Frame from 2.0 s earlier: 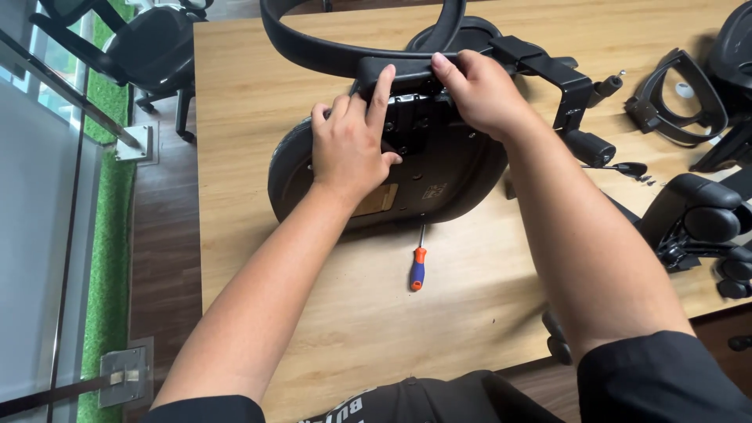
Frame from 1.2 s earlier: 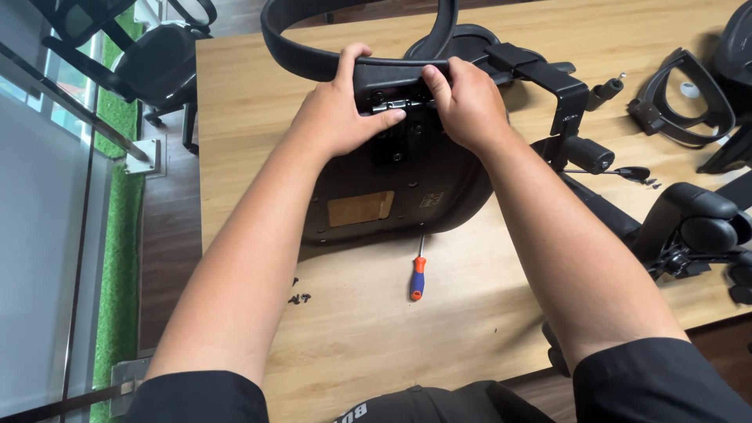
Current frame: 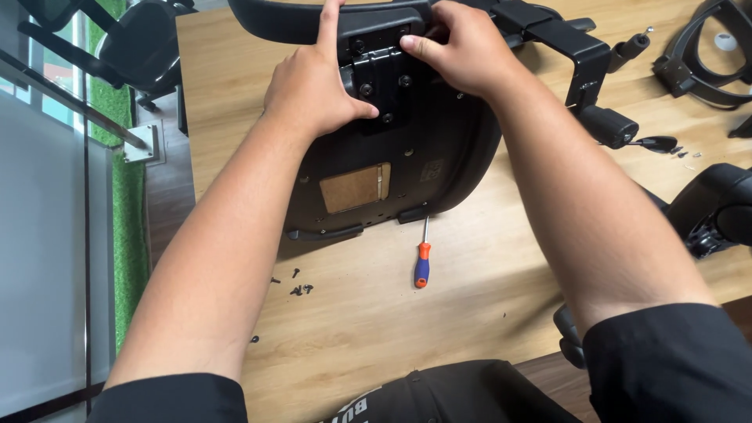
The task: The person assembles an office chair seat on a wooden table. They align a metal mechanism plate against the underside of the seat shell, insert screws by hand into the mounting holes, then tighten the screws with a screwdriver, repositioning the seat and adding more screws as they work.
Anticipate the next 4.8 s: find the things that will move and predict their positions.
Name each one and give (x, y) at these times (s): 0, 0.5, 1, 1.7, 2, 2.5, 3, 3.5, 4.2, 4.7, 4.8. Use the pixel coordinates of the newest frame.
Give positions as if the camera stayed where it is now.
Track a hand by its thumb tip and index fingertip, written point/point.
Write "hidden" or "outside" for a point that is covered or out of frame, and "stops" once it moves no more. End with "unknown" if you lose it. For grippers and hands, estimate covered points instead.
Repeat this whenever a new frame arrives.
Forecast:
orange and blue screwdriver: (423, 251) (423, 246) (443, 245) (422, 154) (422, 152) (411, 151) stops
left hand: (372, 117)/outside (362, 106)/(322, 29) (354, 102)/outside (356, 103)/outside (355, 102)/outside (357, 101)/outside (360, 101)/outside (358, 101)/outside (358, 103)/outside stops
right hand: (406, 41)/(421, 17) (406, 253)/(429, 253) (452, 256)/(447, 264) (426, 174)/(434, 160) (427, 172)/(434, 160) (418, 171)/(429, 145) (419, 164)/(435, 153) (416, 155)/(436, 152) (414, 143)/(408, 165) (412, 139)/(415, 168) (421, 136)/(409, 165)

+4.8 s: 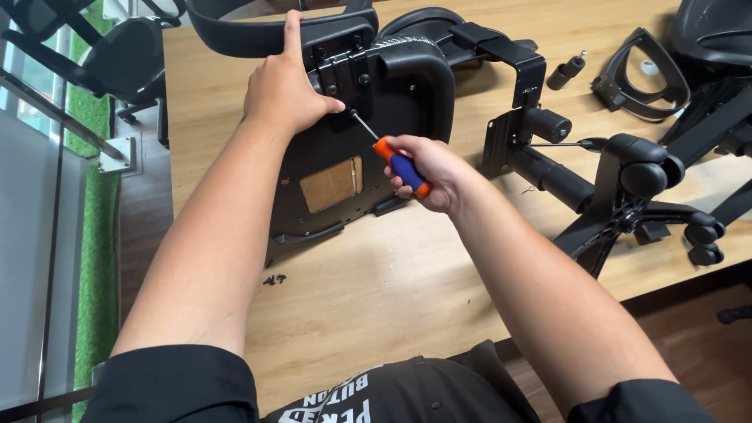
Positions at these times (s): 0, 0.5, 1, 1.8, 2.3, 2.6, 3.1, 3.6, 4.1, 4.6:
orange and blue screwdriver: (385, 148) (387, 149) (386, 148) (392, 146) (388, 150) (389, 144) (411, 114) (410, 115) (414, 102) (409, 103)
right hand: (395, 137)/(384, 163) (388, 146)/(383, 166) (390, 162)/(402, 152) (393, 141)/(399, 157) (383, 153)/(402, 157) (382, 141)/(389, 162) (401, 122)/(419, 123) (403, 127)/(422, 128) (409, 107)/(430, 109) (417, 116)/(434, 108)

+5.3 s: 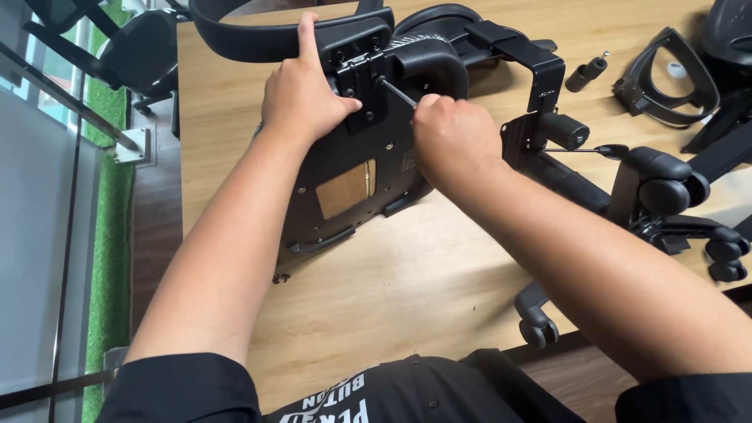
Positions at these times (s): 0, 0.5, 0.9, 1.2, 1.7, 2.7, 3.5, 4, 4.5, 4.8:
orange and blue screwdriver: (417, 107) (418, 101) (431, 112) (415, 102) (416, 92) (419, 101) (413, 91) (410, 100) (415, 104) (400, 91)
left hand: (354, 107)/(307, 8) (350, 108)/(300, 10) (353, 107)/(300, 9) (353, 106)/(299, 8) (350, 105)/(294, 11) (345, 103)/(284, 13) stops
right hand: (431, 121)/(439, 113) (430, 119)/(442, 109) (413, 96)/(423, 120) (430, 115)/(439, 105) (430, 116)/(435, 104) (403, 90)/(419, 117) (414, 116)/(429, 107) (386, 98)/(412, 113) (403, 88)/(417, 111) (415, 105)/(419, 94)

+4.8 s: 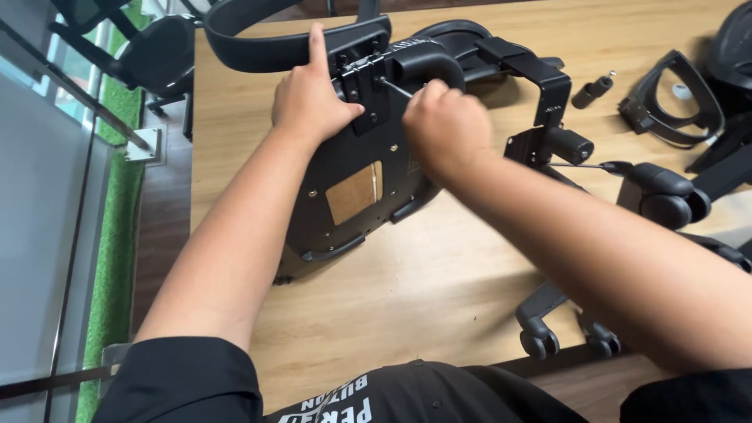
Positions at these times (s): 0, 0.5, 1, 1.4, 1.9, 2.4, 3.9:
orange and blue screwdriver: (415, 100) (425, 107) (425, 118) (423, 99) (418, 97) (416, 99) (420, 90)
right hand: (429, 114)/(433, 104) (426, 129)/(436, 115) (411, 103)/(426, 130) (424, 112)/(439, 102) (437, 129)/(435, 96) (432, 105)/(451, 88) (448, 87)/(475, 102)

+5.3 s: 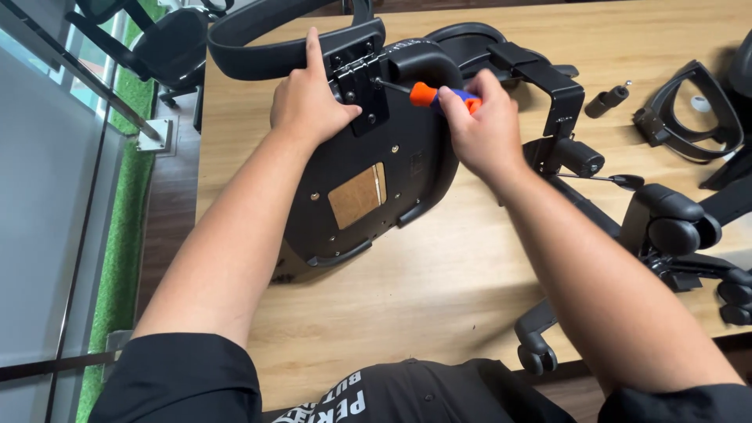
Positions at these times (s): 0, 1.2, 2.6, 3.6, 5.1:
orange and blue screwdriver: (422, 94) (403, 116) (394, 105) (393, 112) (396, 116)
right hand: (440, 94)/(464, 102) (423, 125)/(442, 128) (421, 107)/(441, 123) (419, 114)/(442, 126) (406, 145)/(428, 126)

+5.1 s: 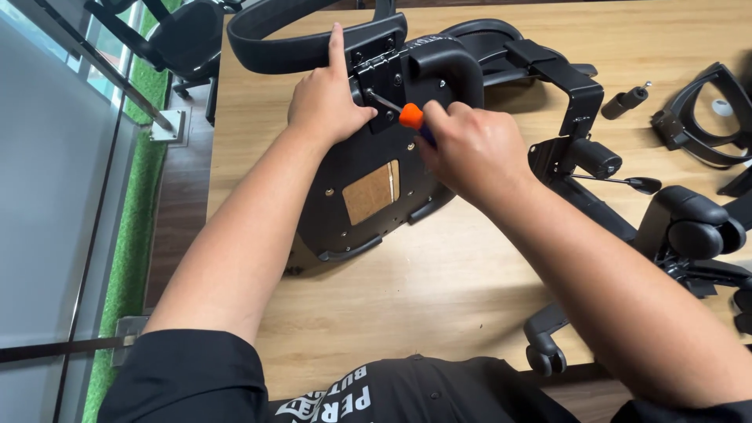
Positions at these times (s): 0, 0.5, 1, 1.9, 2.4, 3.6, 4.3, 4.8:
black chair seat with attached armrest: (385, 145) (386, 148) (384, 145) (385, 148) (383, 150) (428, 111) (386, 115) (360, 101)
orange and blue screwdriver: (410, 115) (412, 119) (413, 113) (467, 189) (484, 169) hidden (266, 102) outside
left hand: (371, 117)/(330, 20) (374, 117)/(334, 20) (375, 117)/(334, 24) (364, 130)/(351, 30) (362, 132)/(342, 38) (301, 172)/(318, 174) (323, 197)/(360, 200) (312, 204)/(360, 204)
right hand: (419, 144)/(442, 125) (401, 146)/(439, 123) (407, 129)/(434, 129) (450, 194)/(454, 198) (455, 171)/(465, 169) unknown

